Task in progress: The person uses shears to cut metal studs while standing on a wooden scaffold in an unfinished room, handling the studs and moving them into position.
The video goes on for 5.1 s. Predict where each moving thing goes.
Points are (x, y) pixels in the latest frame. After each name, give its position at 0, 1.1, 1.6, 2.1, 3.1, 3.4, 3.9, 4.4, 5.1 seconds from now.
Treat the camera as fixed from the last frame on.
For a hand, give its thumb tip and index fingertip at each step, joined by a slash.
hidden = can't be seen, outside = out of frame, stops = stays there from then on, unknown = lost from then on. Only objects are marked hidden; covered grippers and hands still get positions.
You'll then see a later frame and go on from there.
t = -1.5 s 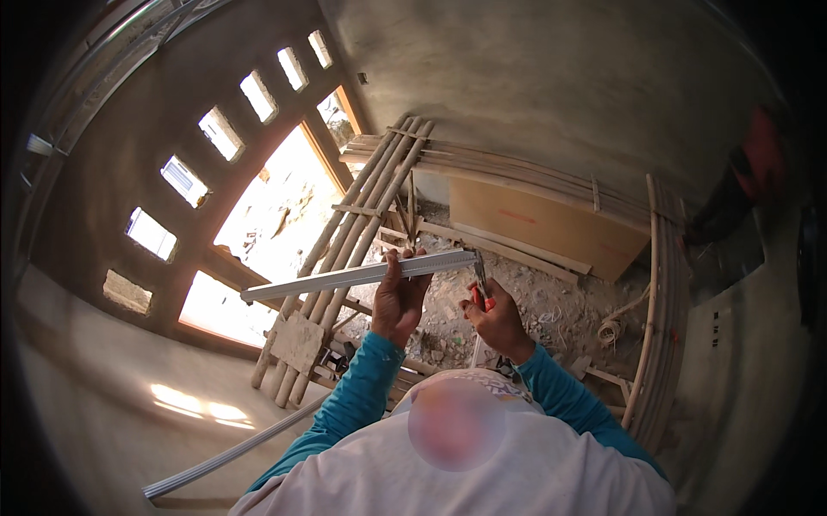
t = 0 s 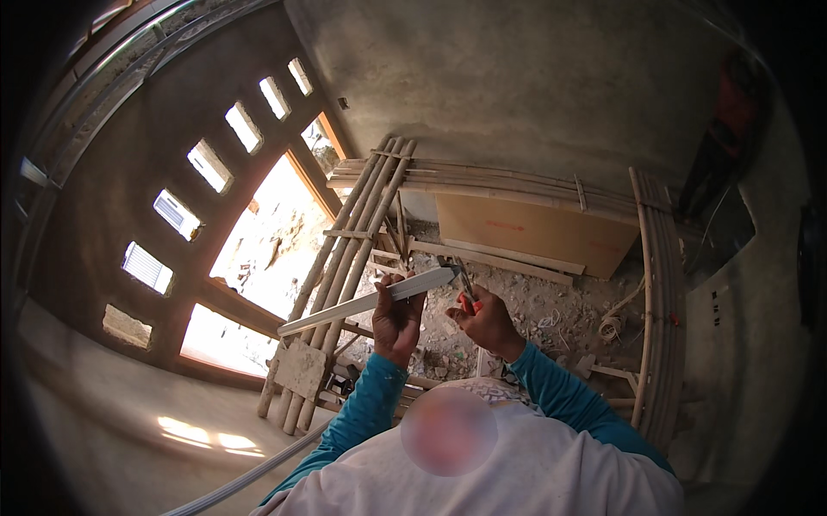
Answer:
short metal stud: (368, 302) (363, 299) (347, 301) (267, 306) (214, 368) (182, 451) hidden hidden hidden
red-handled metal shears: (468, 292) (461, 293) (469, 300) (502, 286) (294, 384) (202, 382) hidden hidden hidden
left hand: (376, 287)/(386, 281) (374, 285)/(383, 279) (370, 280)/(377, 275) (365, 308)/(360, 302) (358, 384)/(312, 383) outside unknown
right hand: (447, 314)/(466, 303) (448, 319)/(457, 323) (452, 317)/(457, 320) (488, 306)/(485, 294) (296, 397)/(285, 377) (213, 387)/(194, 381) unknown

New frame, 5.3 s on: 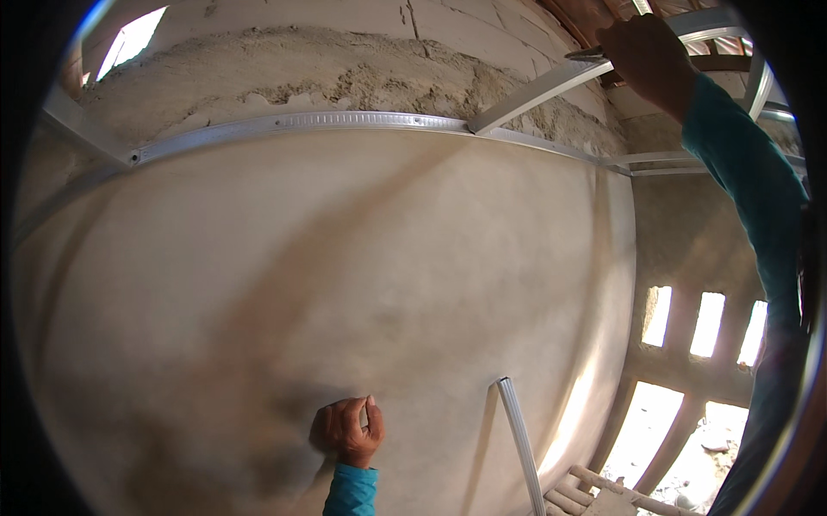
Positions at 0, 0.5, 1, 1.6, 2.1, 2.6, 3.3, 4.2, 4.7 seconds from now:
short metal stud: (597, 63) (584, 65) (595, 87) (599, 98) (602, 100) (597, 95) (567, 78) (573, 94) (572, 100)
red-handled metal shears: (593, 54) (583, 56) (591, 75) (597, 88) (600, 90) (594, 86) (562, 68) (573, 83) (572, 77)
left hand: (368, 400)/(363, 401) (353, 405)/(349, 404) (362, 407)/(354, 405) (358, 404)/(350, 402) (360, 405)/(352, 405) (359, 407)/(352, 405) (353, 407)/(345, 408) (464, 164)/(456, 126) (460, 144)/(453, 128)
right hand: (615, 47)/(615, 41) (597, 53)/(600, 54) (622, 84)/(623, 81) (624, 99)/(623, 95) (628, 102)/(625, 96) (625, 98)/(623, 93) (596, 70)/(599, 71) (606, 85)/(611, 86) (610, 95)/(617, 100)

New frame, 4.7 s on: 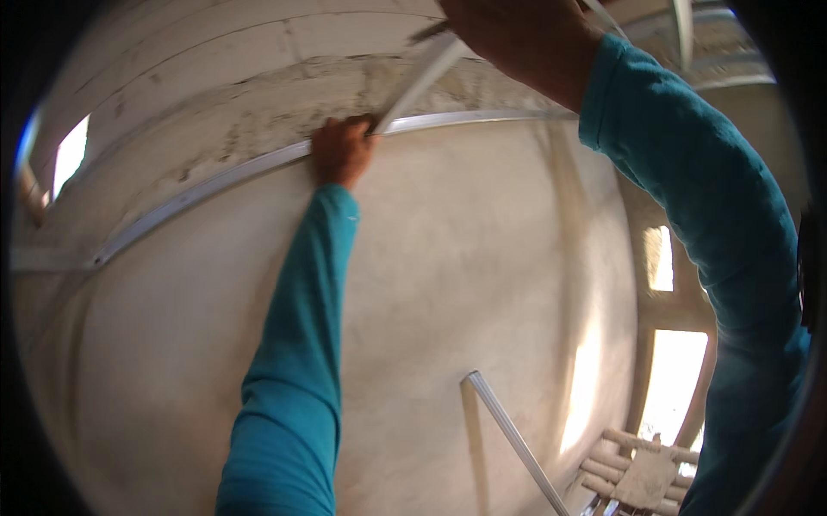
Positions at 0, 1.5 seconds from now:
short metal stud: (446, 54) outside
red-handled metal shears: (435, 28) outside
left hand: (378, 138)/(366, 124) (394, 134)/(384, 117)
right hand: (492, 29)/(505, 31) outside

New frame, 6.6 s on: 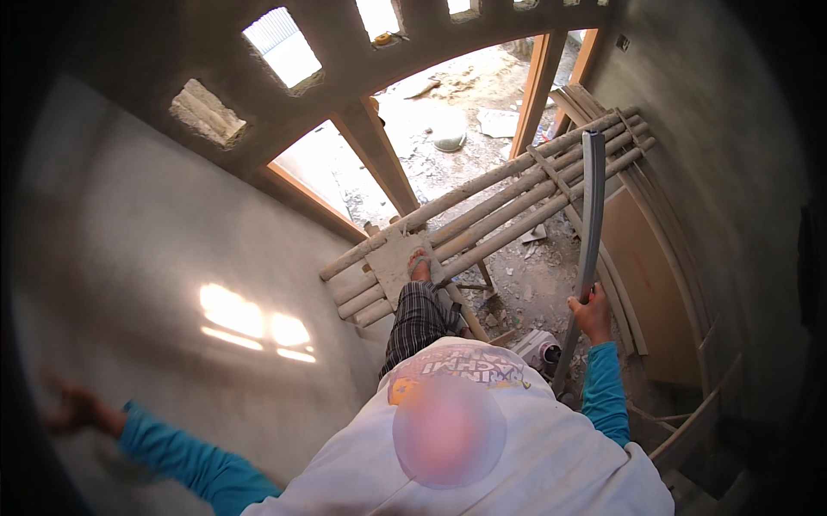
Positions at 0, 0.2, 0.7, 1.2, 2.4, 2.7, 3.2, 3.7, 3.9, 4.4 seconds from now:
long metal stud: (585, 277) (588, 256) (540, 180) (538, 158) (585, 186) (598, 191) (624, 215) (658, 221) (671, 214) (707, 186)
red-handled metal shears: (589, 294) (594, 269) (547, 187) (546, 164) hidden hidden hidden (650, 234) (664, 225) hidden
right hand: (572, 301)/(586, 294) (574, 275)/(589, 268) (532, 195)/(547, 188) (529, 172)/(545, 167) (567, 202)/(581, 206) (584, 203)/(598, 210) (605, 217)/(620, 234) (631, 217)/(644, 226) (648, 205)/(659, 217) (694, 171)/(698, 179)

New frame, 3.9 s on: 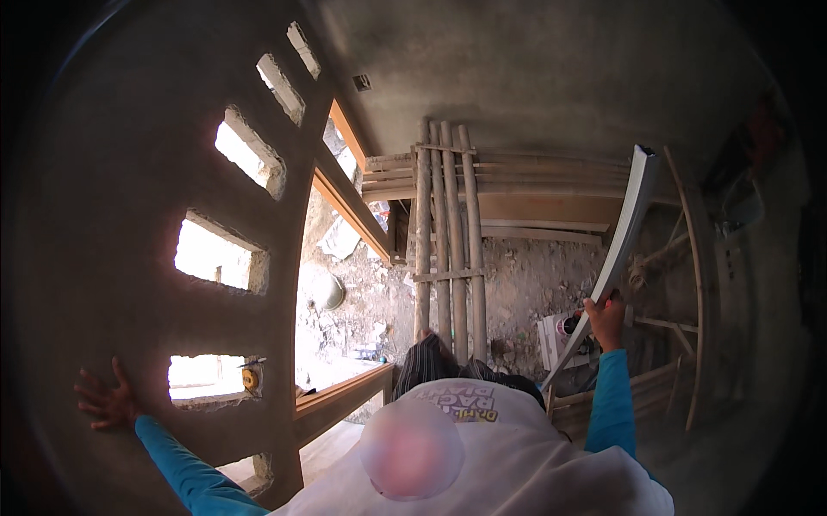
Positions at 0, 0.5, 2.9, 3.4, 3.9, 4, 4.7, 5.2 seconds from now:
long metal stud: (606, 281) (624, 236) outside hidden hidden hidden (615, 93) (591, 101)
red-handled metal shears: (610, 301) hidden (698, 19) hidden hidden hidden (665, 105) (661, 136)
right hand: (587, 300)/(599, 293) (602, 232)/(609, 233) unknown

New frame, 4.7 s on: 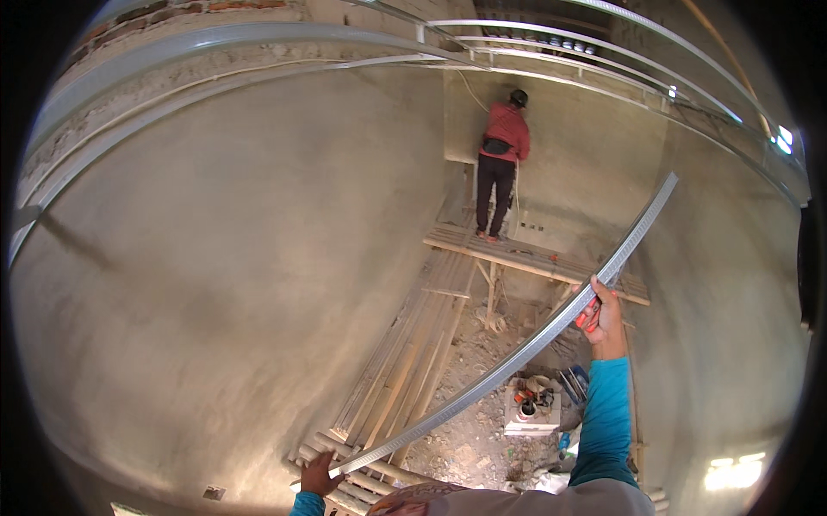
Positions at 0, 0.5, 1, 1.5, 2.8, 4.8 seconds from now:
long metal stud: (530, 348) (516, 378) (466, 375) (510, 225) (549, 208) (553, 226)
red-handled metal shears: (588, 313) (583, 329) (557, 394) (554, 458) (569, 442) (559, 415)
left hand: (348, 479)/(331, 454) (344, 510)/(335, 499) (353, 499)/(350, 490) (383, 466)/(379, 451) (558, 247)/(564, 253) (584, 291)/(576, 299)
right hand: (595, 276)/(591, 281) (587, 298)/(584, 305) (554, 377)/(551, 384) (531, 463)/(534, 461) (557, 448)/(553, 438) (547, 419)/(550, 423)

